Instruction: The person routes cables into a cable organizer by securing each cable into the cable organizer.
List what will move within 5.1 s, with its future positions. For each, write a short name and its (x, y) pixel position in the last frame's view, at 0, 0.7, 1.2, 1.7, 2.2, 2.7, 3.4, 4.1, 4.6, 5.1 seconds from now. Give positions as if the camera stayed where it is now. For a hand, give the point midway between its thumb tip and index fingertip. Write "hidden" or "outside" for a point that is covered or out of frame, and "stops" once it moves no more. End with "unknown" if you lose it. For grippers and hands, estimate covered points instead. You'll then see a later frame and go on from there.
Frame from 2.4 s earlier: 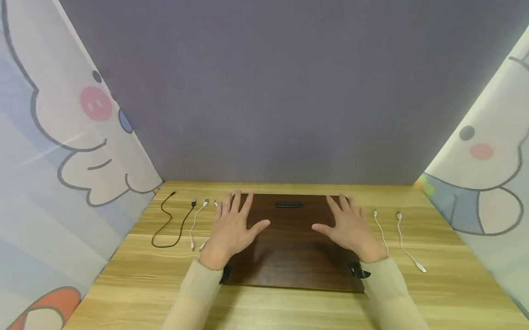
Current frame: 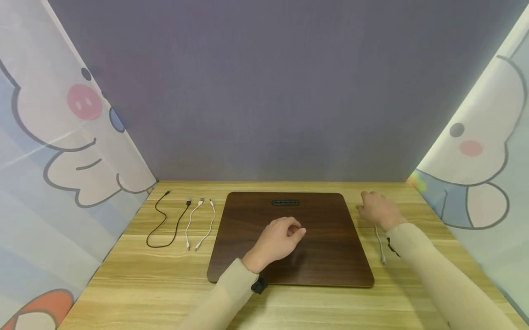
short white USB cable: (378, 235) (378, 235) (377, 234) (376, 234) (375, 235) (371, 235) (370, 236) (371, 233) (365, 230) (349, 227)
left hand: (306, 234) (319, 239) (323, 241) (331, 243) (342, 246) (356, 252) (369, 250) (379, 249) (375, 250) (358, 247)
right hand: (365, 203) (372, 210) (374, 215) (373, 215) (373, 211) (371, 209) (371, 209) (370, 204) (363, 202) (349, 197)

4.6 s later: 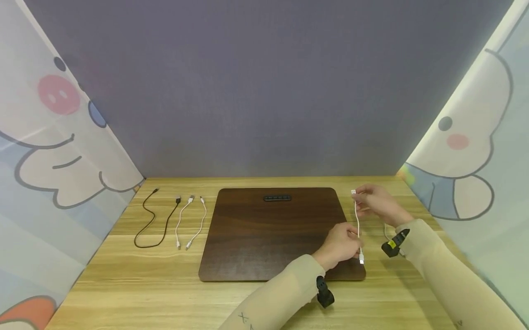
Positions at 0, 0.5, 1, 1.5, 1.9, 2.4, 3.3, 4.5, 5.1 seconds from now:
short white USB cable: (359, 225) (343, 222) (331, 215) (315, 213) (304, 211) (297, 211) (291, 210) (285, 210) (285, 211)
left hand: (367, 244) (351, 242) (337, 233) (317, 231) (305, 229) (298, 229) (292, 229) (286, 226) (286, 227)
right hand: (355, 197) (342, 192) (329, 184) (316, 182) (306, 180) (298, 180) (290, 181) (285, 184) (284, 188)

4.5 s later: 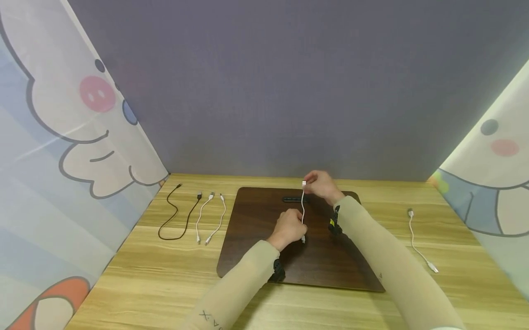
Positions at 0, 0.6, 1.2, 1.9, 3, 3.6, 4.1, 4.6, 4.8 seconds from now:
right hand: (304, 186) (303, 190) (301, 191) (301, 193) (302, 193) (302, 195) (305, 192) (316, 194) (322, 195)

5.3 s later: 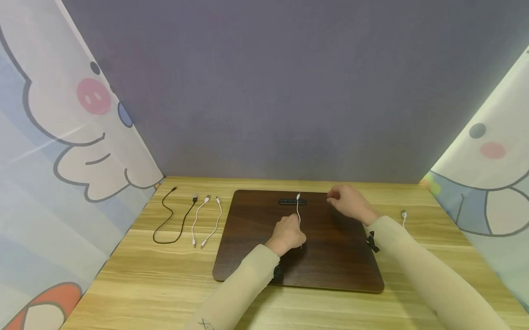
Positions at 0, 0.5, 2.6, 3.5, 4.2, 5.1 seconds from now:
short white USB cable: (403, 223) (403, 223) hidden (397, 241) (384, 234) (362, 225)
left hand: (300, 238) (300, 238) (299, 240) (298, 240) (304, 230) (323, 231)
right hand: (330, 201) (352, 197) unknown

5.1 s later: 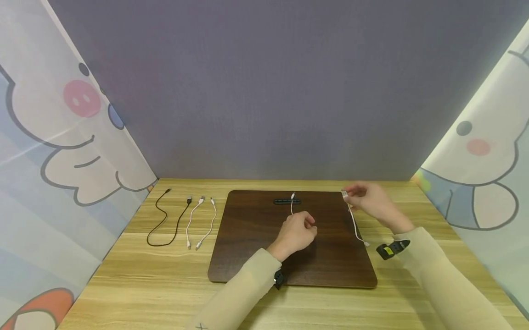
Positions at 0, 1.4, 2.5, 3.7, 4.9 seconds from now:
short white USB cable: (355, 224) (324, 214) (308, 210) (301, 211) (299, 215)
left hand: (318, 230) (329, 234) (313, 229) (303, 230) (302, 240)
right hand: (347, 197) (320, 190) (307, 181) (301, 183) (296, 193)

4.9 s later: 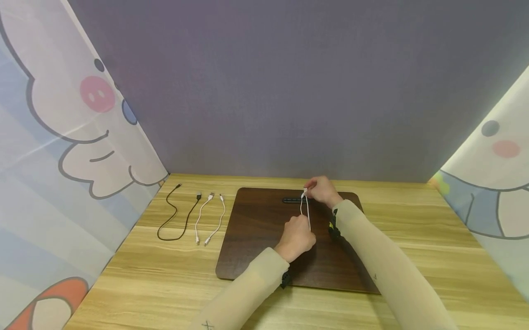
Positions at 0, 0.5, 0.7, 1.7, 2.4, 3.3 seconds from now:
left hand: (310, 241) (312, 243) (313, 244) (311, 242) (301, 235) (255, 209)

